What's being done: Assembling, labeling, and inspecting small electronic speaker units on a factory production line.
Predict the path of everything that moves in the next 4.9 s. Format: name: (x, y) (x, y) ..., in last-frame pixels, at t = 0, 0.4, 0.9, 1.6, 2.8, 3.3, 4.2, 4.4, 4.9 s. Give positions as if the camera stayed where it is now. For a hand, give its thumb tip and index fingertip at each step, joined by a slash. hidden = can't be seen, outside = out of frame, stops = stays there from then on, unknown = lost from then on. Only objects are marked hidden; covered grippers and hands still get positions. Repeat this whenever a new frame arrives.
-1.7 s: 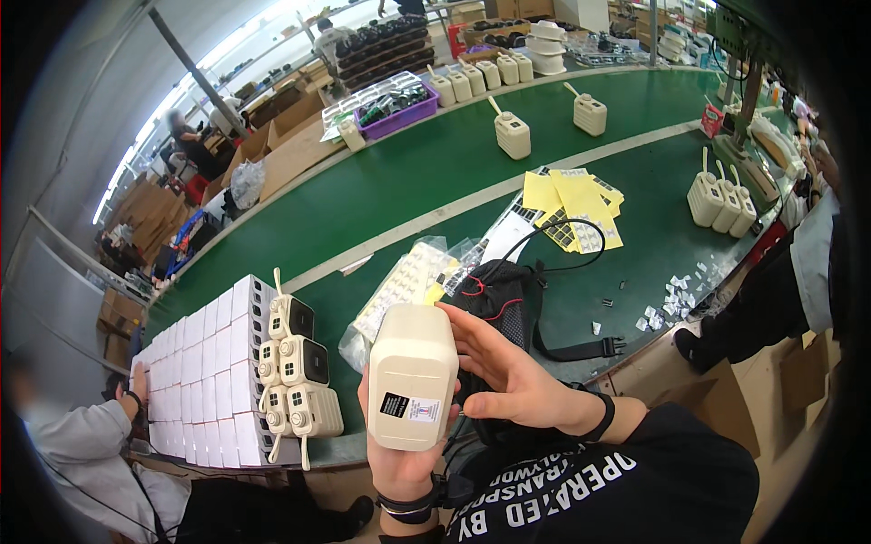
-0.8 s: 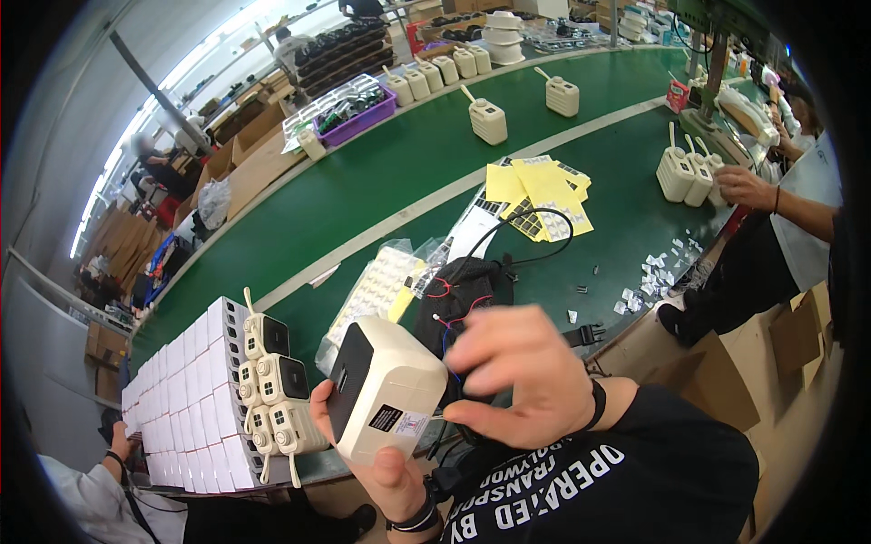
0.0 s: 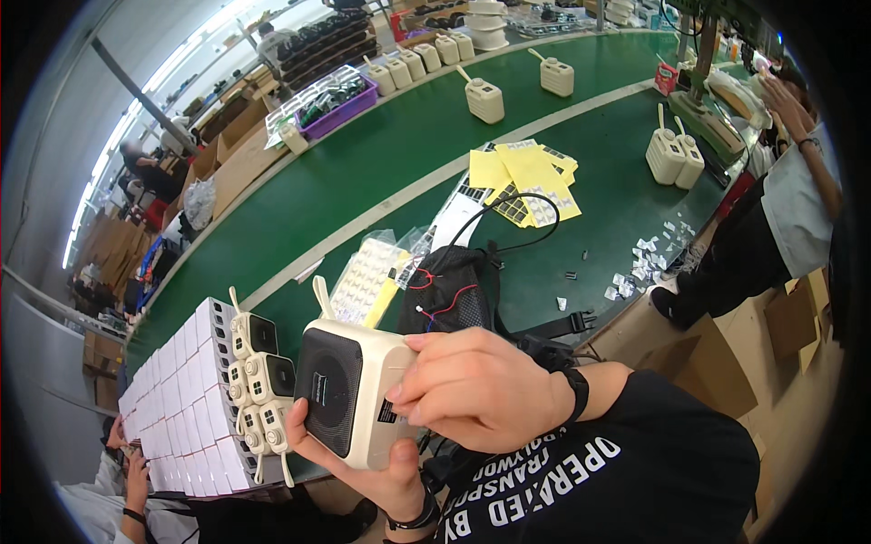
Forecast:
cream speaker with black grille: (354, 394) (359, 395) (362, 382) (452, 247) (471, 350) (485, 359) (490, 368) (494, 374) (486, 371)
small black label: (388, 411) (393, 411) (362, 410) (455, 236) hidden (496, 358) (521, 376) (527, 381) (531, 388)
left hand: (403, 446)/(294, 395) (407, 445)/(295, 401) (345, 447)/(306, 368) (342, 423)/(295, 337) (515, 387)/(427, 334) (528, 394)/(426, 343) (537, 399)/(459, 359) (554, 412)/(467, 365) (527, 397)/(484, 372)
right hand: (420, 411)/(413, 408) (420, 414)/(418, 416) (410, 412)/(402, 362) (463, 292)/(491, 180) (501, 361)/(489, 352) (520, 361)/(512, 340) (538, 384)/(524, 358) (544, 392)/(536, 371) (557, 395)/(549, 375)

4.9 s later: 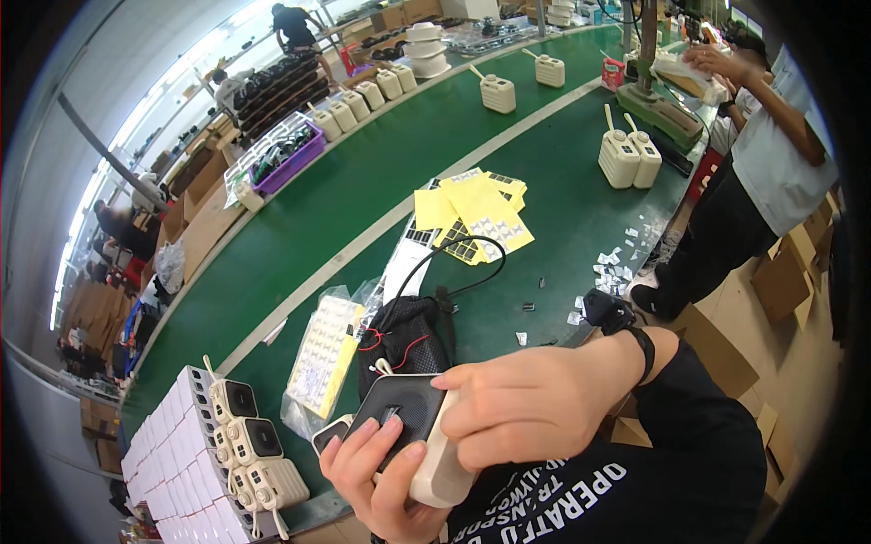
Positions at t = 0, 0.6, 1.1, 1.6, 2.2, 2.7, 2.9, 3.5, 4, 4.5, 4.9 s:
cream speaker with black grille: (416, 438) (415, 444) (419, 447) (424, 435) (379, 418) (395, 440) (412, 440) (449, 424) (459, 406) (448, 401) (461, 406)
small black label: (460, 453) (466, 461) (476, 454) (460, 442) (490, 421) (509, 358) hidden hidden hidden hidden hidden
left hand: (472, 452)/(412, 440) (474, 462)/(412, 458) (469, 463)/(417, 468) (485, 454)/(412, 449) (428, 433)/(370, 427) (430, 469)/(333, 417) (445, 475)/(349, 413) (486, 464)/(383, 403) (501, 432)/(431, 411) (494, 419)/(449, 408) (498, 438)/(407, 382)
right hand: (491, 456)/(474, 441) (478, 447)/(467, 447) (490, 448)/(478, 443) (472, 439)/(465, 434) (512, 419)/(519, 433) (519, 357)/(518, 348) (544, 352)/(544, 348) (559, 323)/(556, 309) (511, 402)/(515, 388) (506, 393)/(514, 395) (526, 380)/(528, 370)

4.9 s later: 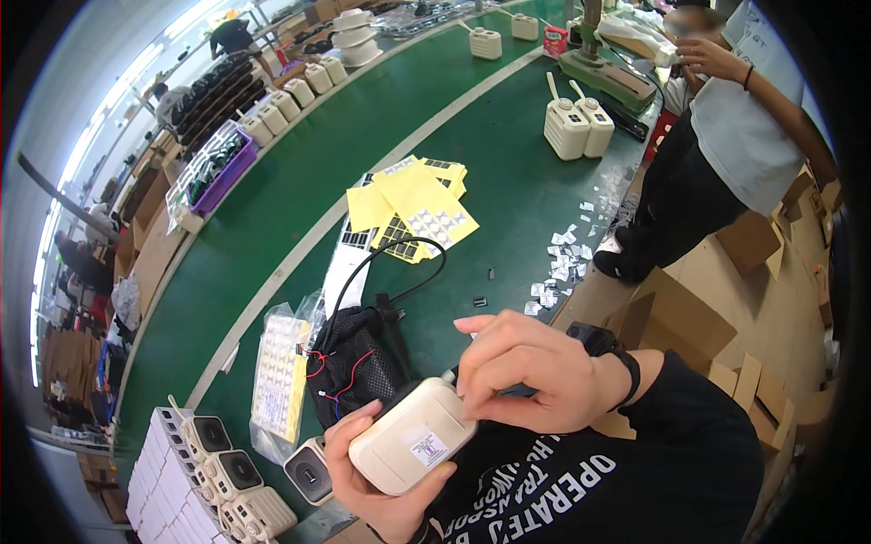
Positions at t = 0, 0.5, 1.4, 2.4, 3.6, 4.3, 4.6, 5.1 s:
cream speaker with black grille: (411, 435) (407, 429) (426, 433) (470, 462) (430, 397) (429, 386) (432, 379) (425, 381)
yellow sheet with white stickers: (425, 205) (425, 205) (425, 205) (425, 205) (432, 211) (426, 232) stops
left hand: (456, 464)/(351, 415) (458, 439)/(387, 434) (461, 462)/(370, 407) (483, 507)/(438, 416) (456, 424)/(396, 372) (452, 412)/(384, 367) (456, 400)/(397, 359) (449, 398)/(390, 360)
right hand: (474, 408)/(472, 404) (458, 421)/(455, 415) (475, 404)/(482, 392) (497, 460)/(493, 460) (443, 197)/(434, 188) (430, 189)/(436, 169) (412, 191)/(419, 174) (415, 181)/(419, 180)

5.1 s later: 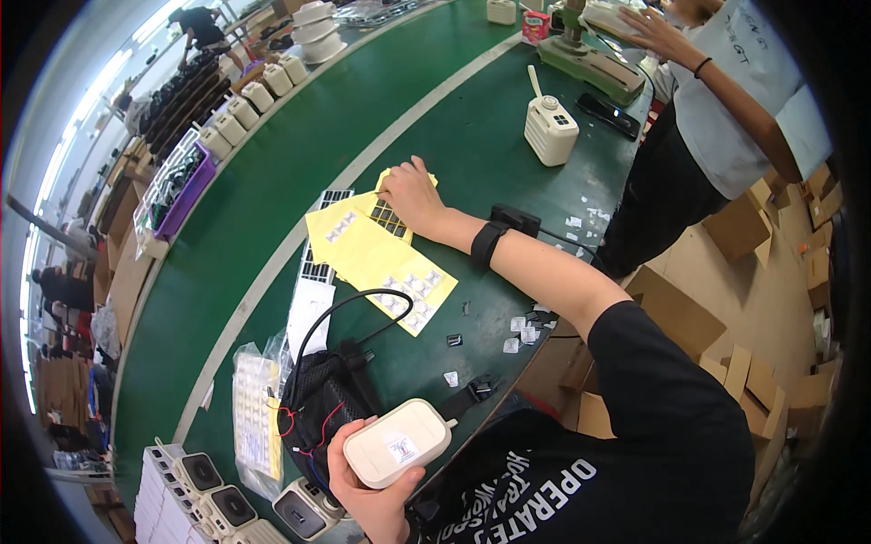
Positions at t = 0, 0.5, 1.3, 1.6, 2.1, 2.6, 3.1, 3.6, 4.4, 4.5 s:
cream speaker with black grille: (396, 443) (398, 446) (366, 456) (369, 457) (370, 470) (388, 477) (378, 479) (394, 486) (407, 494) (407, 494)
small black label: hidden hidden (358, 251) (390, 324) (436, 375) (438, 406) (402, 403) (421, 465) (409, 510) (408, 510)
left hand: (421, 463)/(360, 421) (423, 467)/(353, 425) (390, 483)/(315, 439) (389, 485)/(314, 436) (404, 501)/(313, 447) (443, 508)/(327, 460) (426, 512)/(311, 460) (443, 514)/(323, 463) (457, 526)/(332, 469) (457, 526)/(332, 469)
right hand: (381, 196)/(386, 194) (390, 193)/(387, 193) (410, 304)/(373, 253) (442, 359)/(391, 302) (445, 371)/(408, 340) (456, 398)/(434, 384) (437, 372)/(392, 383) (436, 457)/(402, 436) (413, 502)/(413, 486) (411, 501)/(412, 486)

